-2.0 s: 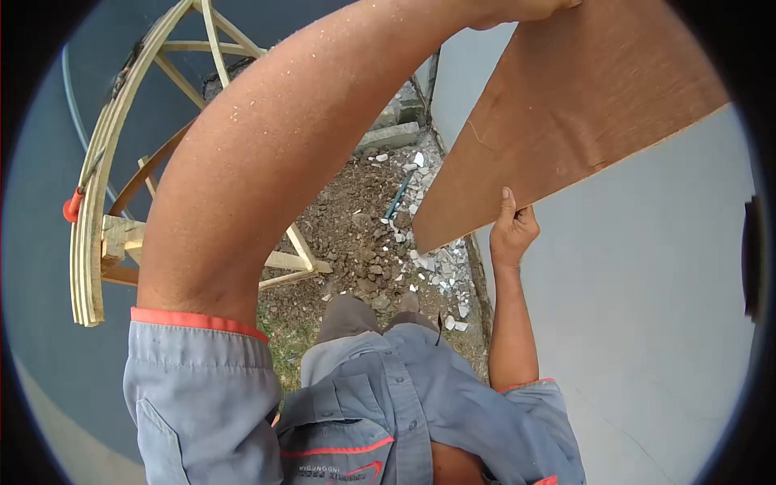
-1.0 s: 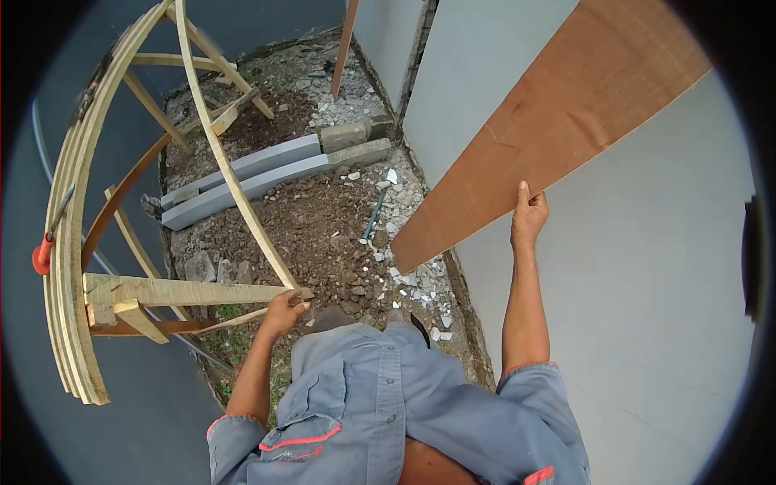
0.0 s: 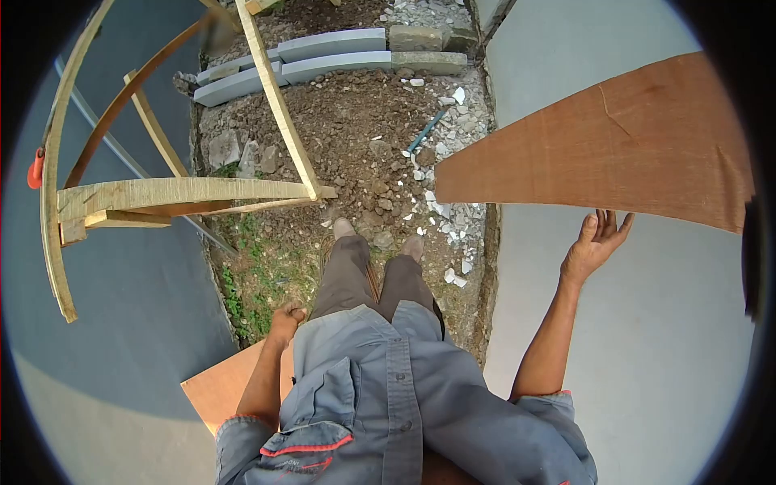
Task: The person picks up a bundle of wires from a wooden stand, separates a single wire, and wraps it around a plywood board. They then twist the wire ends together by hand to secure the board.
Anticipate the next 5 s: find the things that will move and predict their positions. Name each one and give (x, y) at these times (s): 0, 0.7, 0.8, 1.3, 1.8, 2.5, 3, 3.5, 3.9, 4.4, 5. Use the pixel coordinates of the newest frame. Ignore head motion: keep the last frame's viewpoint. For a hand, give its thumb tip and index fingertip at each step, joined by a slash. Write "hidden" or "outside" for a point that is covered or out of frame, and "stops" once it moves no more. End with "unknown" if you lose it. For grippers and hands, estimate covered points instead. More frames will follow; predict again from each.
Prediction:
left hand: (304, 314)/(300, 308) (311, 294)/(311, 305) (304, 296)/(305, 306) (273, 253)/(277, 250) (218, 199)/(226, 202) unknown
right hand: (591, 212)/(624, 213) (459, 285)/(459, 300) (468, 273)/(467, 294) (445, 190)/(444, 196) (428, 92)/(428, 96) (395, 2)/(399, 1) (429, 68)/(433, 70) (420, 47)/(423, 49) (409, 20)/(411, 23) (384, 4)/(386, 7) (371, 4)/(373, 6)

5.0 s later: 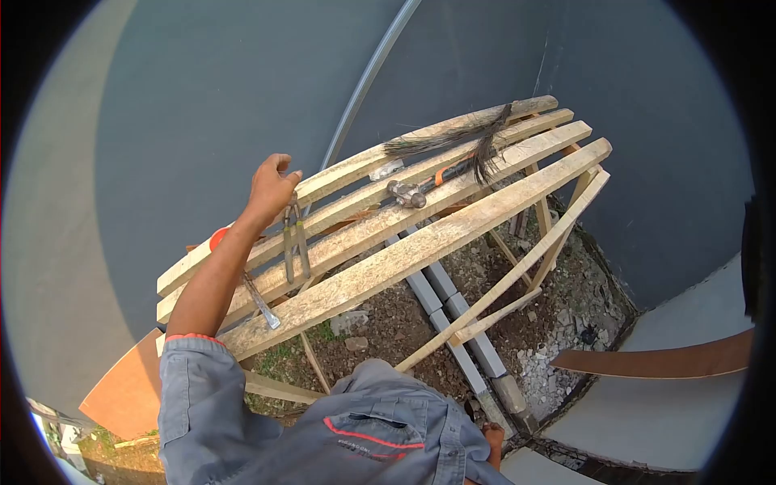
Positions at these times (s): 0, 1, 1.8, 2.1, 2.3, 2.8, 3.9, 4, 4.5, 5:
bundle of dark tie wires: (463, 136) (475, 132) (660, 389) (611, 410) (602, 415) (597, 402) (603, 404) (604, 396) (575, 375) (561, 405)
left hand: (290, 170)/(277, 155) (493, 129)/(480, 126) (633, 388)/(648, 376) (588, 418)/(609, 399) (594, 408)/(600, 401) (591, 372)/(589, 378) (342, 191)/(334, 193) (362, 189)/(350, 168) (597, 370)/(598, 361) (575, 402)/(581, 395)
right hand: (484, 422)/(484, 423) (435, 483)/(432, 484) (677, 414)/(683, 382) (629, 423)/(631, 410) (621, 415)/(618, 411) (609, 407)/(610, 407) (610, 389)/(619, 380) (607, 382)/(618, 376) (564, 383)/(581, 372) (579, 402)/(582, 401)

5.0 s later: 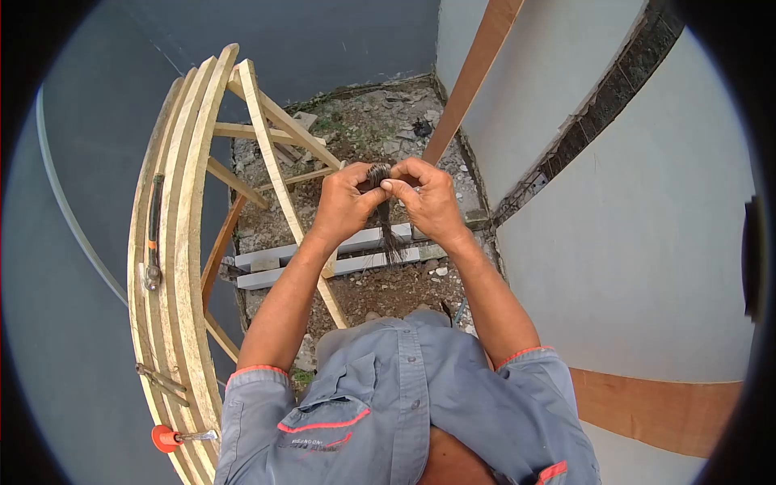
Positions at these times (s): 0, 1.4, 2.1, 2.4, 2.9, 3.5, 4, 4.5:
bundle of dark tie wires: (383, 206) (354, 220) (354, 220) (354, 220) (360, 211) (359, 214) (365, 217) (369, 229)
left hand: (388, 188)/(386, 177) (354, 203)/(350, 185) (347, 199)/(344, 182) (353, 199)/(348, 183) (352, 198)/(350, 182) (356, 202)/(351, 185) (359, 207)/(365, 194) (362, 210)/(356, 201)
right hand: (387, 183)/(393, 178) (364, 194)/(366, 195) (367, 189)/(367, 193) (357, 198)/(359, 196) (364, 193)/(365, 192) (376, 186)/(376, 187) (376, 187)/(375, 189) (378, 187)/(377, 197)

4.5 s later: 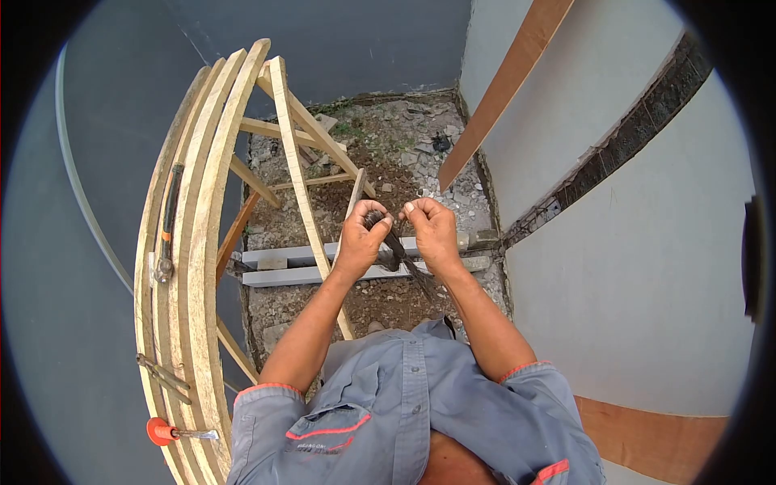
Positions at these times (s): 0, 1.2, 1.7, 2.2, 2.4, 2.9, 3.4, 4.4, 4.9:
bundle of dark tie wires: (394, 246) (391, 250) (368, 245) (357, 248) (361, 235) (372, 232) (375, 236) (355, 219) (370, 233)
thin separated tie wire: hidden hidden (418, 218) (420, 224) (483, 187) (576, 196) (630, 196) (479, 210) (441, 212)
left hand: (389, 226)/(383, 216) (391, 242)/(388, 234) (385, 247)/(380, 237) (381, 254)/(378, 243) (385, 245)/(382, 234) (391, 234)/(389, 221) (375, 221)/(372, 214) (342, 204)/(339, 191) (366, 212)/(355, 201)
right hand: (408, 205)/(405, 215) (396, 226)/(397, 228) (441, 193)/(436, 207) (439, 199)/(437, 216) (527, 150)/(520, 171) (649, 167)/(632, 185) (692, 187)/(671, 185) (486, 184)/(479, 187) (448, 201)/(439, 193)

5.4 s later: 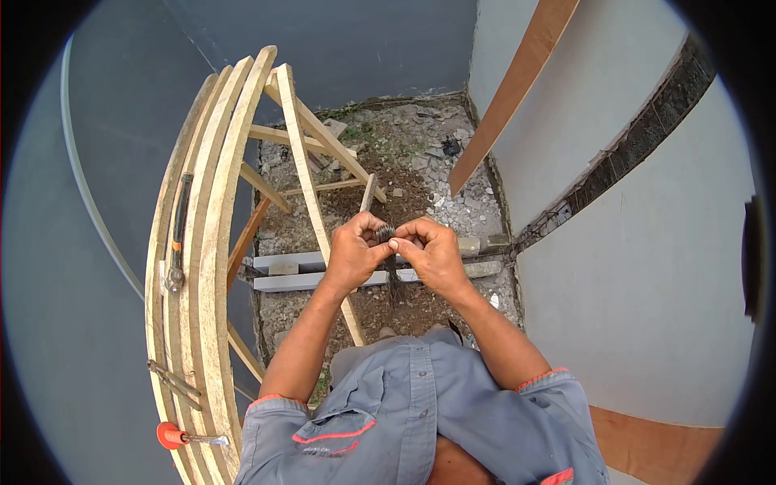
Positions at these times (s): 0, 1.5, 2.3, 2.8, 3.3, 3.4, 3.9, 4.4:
bundle of dark tie wires: (390, 258) (390, 255) (386, 258) (386, 256) (378, 256) (374, 253) (387, 253) (389, 255)
thin separated tie wire: (401, 246) hidden (399, 250) (397, 242) (409, 246) (418, 249) (396, 240) (403, 240)
left hand: (398, 242)/(383, 235) (392, 240)/(384, 221) (386, 243)/(381, 232) (390, 240)/(383, 228) (385, 239)/(381, 232) (378, 235)/(373, 230) (385, 233)/(382, 227) (387, 236)/(382, 232)
right hand: (396, 244)/(398, 238) (394, 236)/(395, 234) (402, 240)/(400, 238) (400, 237)/(399, 236) (411, 230)/(410, 232) (415, 227)/(413, 228) (396, 233)/(396, 228) (409, 230)/(408, 230)

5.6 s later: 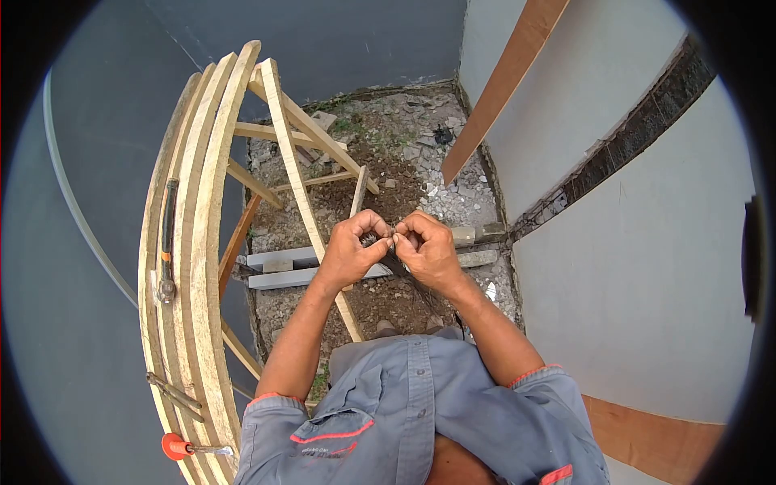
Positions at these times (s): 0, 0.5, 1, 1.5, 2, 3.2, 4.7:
bundle of dark tie wires: (393, 261) (390, 256) (391, 257) (388, 255) (386, 253) (374, 242) (178, 143)
thin separated tie wire: (395, 240) (402, 240) (397, 240) (391, 239) (396, 241) (431, 214) (529, 215)
right hand: (399, 238)/(401, 236) (412, 231)/(412, 230) (404, 235)/(403, 231) (394, 236)/(396, 231) (401, 231)/(403, 231) (440, 219)/(435, 199) (541, 208)/(542, 191)

